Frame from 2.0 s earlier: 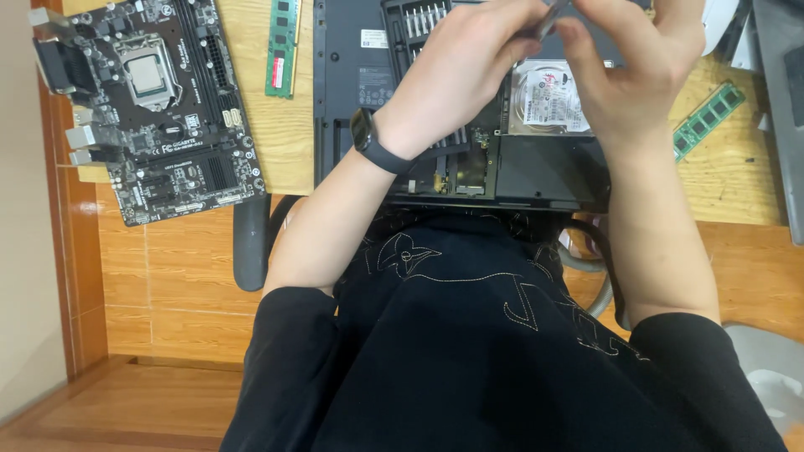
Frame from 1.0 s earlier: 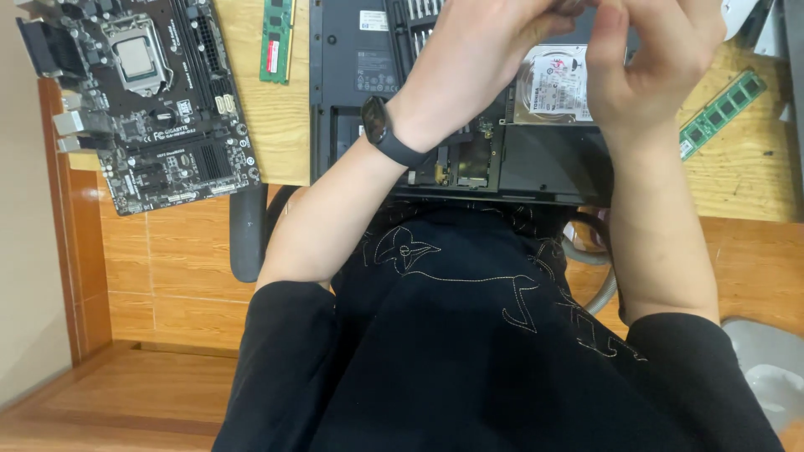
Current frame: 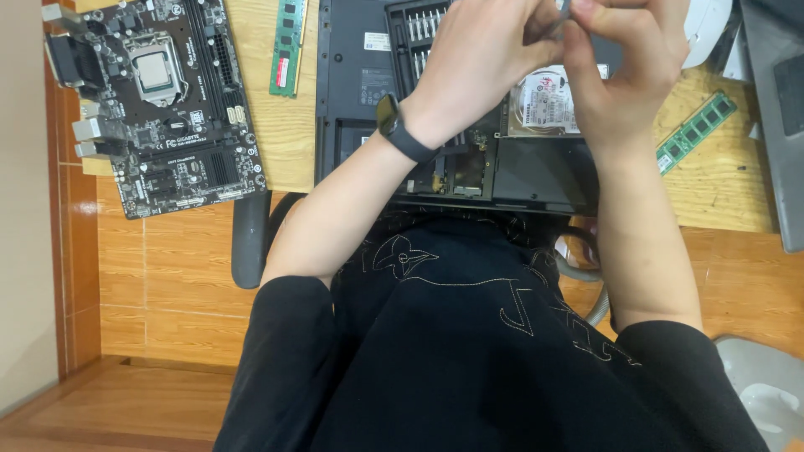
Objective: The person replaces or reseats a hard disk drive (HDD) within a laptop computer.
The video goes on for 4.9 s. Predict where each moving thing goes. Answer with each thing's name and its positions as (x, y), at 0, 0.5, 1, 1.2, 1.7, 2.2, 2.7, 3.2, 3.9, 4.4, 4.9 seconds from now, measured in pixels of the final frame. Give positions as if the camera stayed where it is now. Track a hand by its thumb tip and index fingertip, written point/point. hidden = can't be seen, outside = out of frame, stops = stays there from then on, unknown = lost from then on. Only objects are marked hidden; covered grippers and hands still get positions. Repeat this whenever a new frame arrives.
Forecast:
silver precision screwdriver: (559, 20) (562, 17) (568, 23) (561, 24) (555, 24) (561, 29) (558, 33) (550, 48) (656, 5) (641, 10) (632, 27)
left hand: (558, 44)/(538, 26) (560, 46)/(555, 14) (555, 49)/(564, 20) (557, 47)/(542, 18) (554, 46)/(538, 21) (561, 49)/(565, 2) (555, 65)/(541, 25) (511, 86)/(515, 61) outside unknown
right hand: (576, 27)/(584, 20) (578, 20)/(584, 13) (574, 28)/(583, 12) (567, 23)/(579, 11) (562, 28)/(573, 11) (559, 32)/(573, 11) (543, 46)/(580, 10) (563, 32)/outside outside (665, 2)/outside (642, 15)/outside

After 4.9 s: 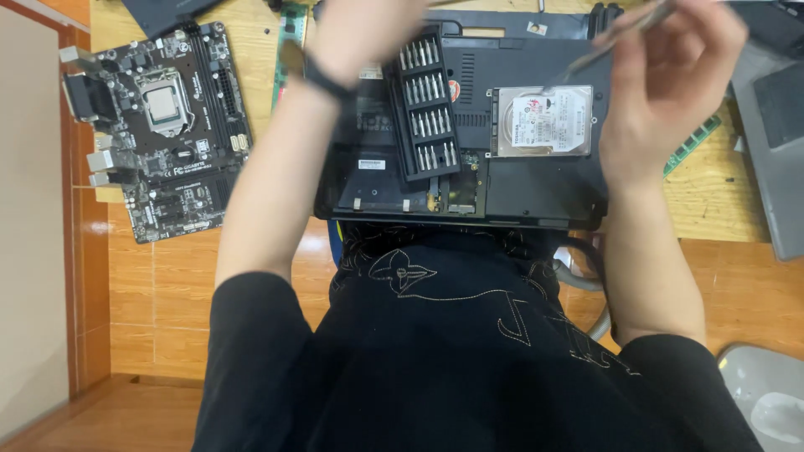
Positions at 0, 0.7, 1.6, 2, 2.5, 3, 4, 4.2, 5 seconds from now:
silver precision screwdriver: (612, 43) (525, 113) (496, 124) (500, 123) (521, 119) (520, 110) (516, 120) (517, 120) (527, 115)
right hand: (621, 30)/(670, 9) (536, 109)/(565, 85) (497, 126)/(510, 108) (504, 123)/(518, 108) (527, 121)/(536, 112) (538, 107)/(546, 98) (554, 120)/(536, 115) (566, 123)/(540, 118) (522, 110)/(541, 108)

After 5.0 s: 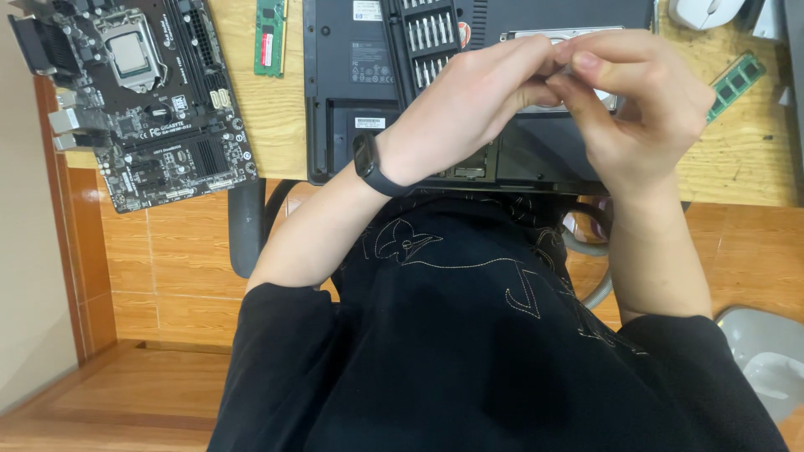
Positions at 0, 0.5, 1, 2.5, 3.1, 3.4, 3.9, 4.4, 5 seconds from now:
silver precision screwdriver: (560, 70) (563, 72) (560, 80) (549, 69) (549, 67) (542, 62) (538, 62) (537, 64) (541, 55)
left hand: (558, 97)/(569, 49) (555, 99)/(557, 67) (552, 101)/(564, 69) (546, 97)/(557, 67) (541, 79)/(548, 52) (543, 88)/(542, 50) (542, 83)/(531, 63) (553, 82)/(543, 46) (539, 85)/(546, 38)
right hand: (554, 64)/(583, 62) (553, 64)/(581, 70) (551, 76)/(582, 83) (546, 68)/(568, 73) (559, 56)/(573, 57) (548, 56)/(561, 61) (546, 56)/(556, 53) (546, 59)/(556, 59) (552, 50)/(563, 57)

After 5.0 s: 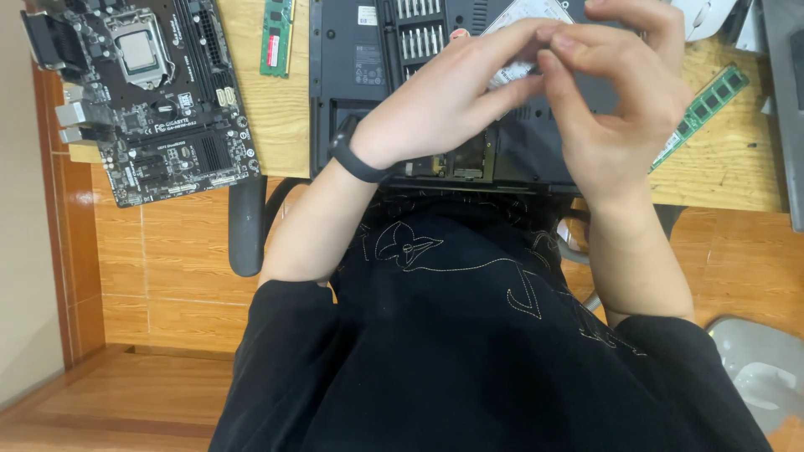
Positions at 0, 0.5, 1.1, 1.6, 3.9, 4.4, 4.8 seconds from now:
silver precision screwdriver: (538, 60) (540, 68) (533, 81) (542, 75) (628, 56) (646, 53) (657, 62)
2.5-inch hard drive with white label: (520, 48) (520, 48) (520, 48) (520, 48) (520, 48) (546, 79) (547, 116)
left hand: (537, 89)/(543, 45) (545, 92)/(542, 60) (509, 108)/(518, 69) (507, 111)/(506, 99) unknown
right hand: (548, 56)/(559, 61) (547, 61)/(564, 62) (553, 58)/(568, 58) (559, 50)/(581, 50) (690, 30)/(715, 26) (716, 23)/(727, 24) (711, 34)/(735, 33)

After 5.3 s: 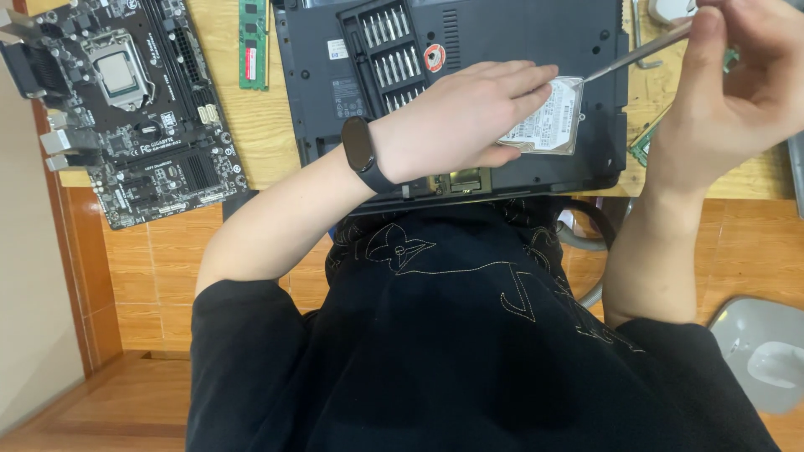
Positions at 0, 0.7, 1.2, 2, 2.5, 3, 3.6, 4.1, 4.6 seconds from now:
silver precision screwdriver: (648, 49) (650, 46) (612, 62) (621, 53) (671, 20) (678, 1) (671, 4) (677, 1) (670, 2)
2.5-inch hard drive with white label: (531, 113) (530, 114) (528, 114) (588, 143) stops
left hand: (510, 147)/(548, 84) (509, 151)/(548, 84) (509, 151)/(547, 85) (547, 123)/(582, 52) (643, 49)/(672, 7) (659, 39)/(676, 1) (653, 32)/outside (655, 43)/(681, 5) (666, 45)/(652, 14)
right hand: (705, 21)/(727, 11) (708, 10)/(722, 8) (639, 33)/(656, 37) (673, 35)/(688, 30) (664, 54)/(681, 41) (678, 9)/(696, 16) outside/(689, 13) (681, 3)/(698, 18) (679, 12)/(696, 16)

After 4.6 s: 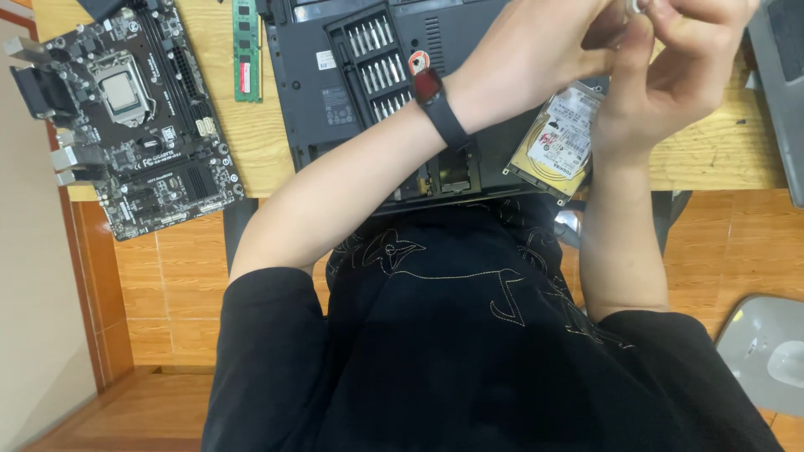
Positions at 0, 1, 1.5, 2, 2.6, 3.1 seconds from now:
silver precision screwdriver: (632, 10) (640, 17) (629, 30) (629, 35) (624, 50) (723, 46)
left hand: (635, 49)/(620, 22) (609, 67)/(646, 19) (613, 70)/(621, 46) (614, 71)/(613, 30) (567, 99)/(576, 72) (543, 13)/outside
right hand: (639, 18)/(655, 21) (635, 21)/(653, 24) (634, 23)/(652, 26) (638, 31)/(665, 28) (648, 26)/(679, 23) (801, 33)/(787, 13)

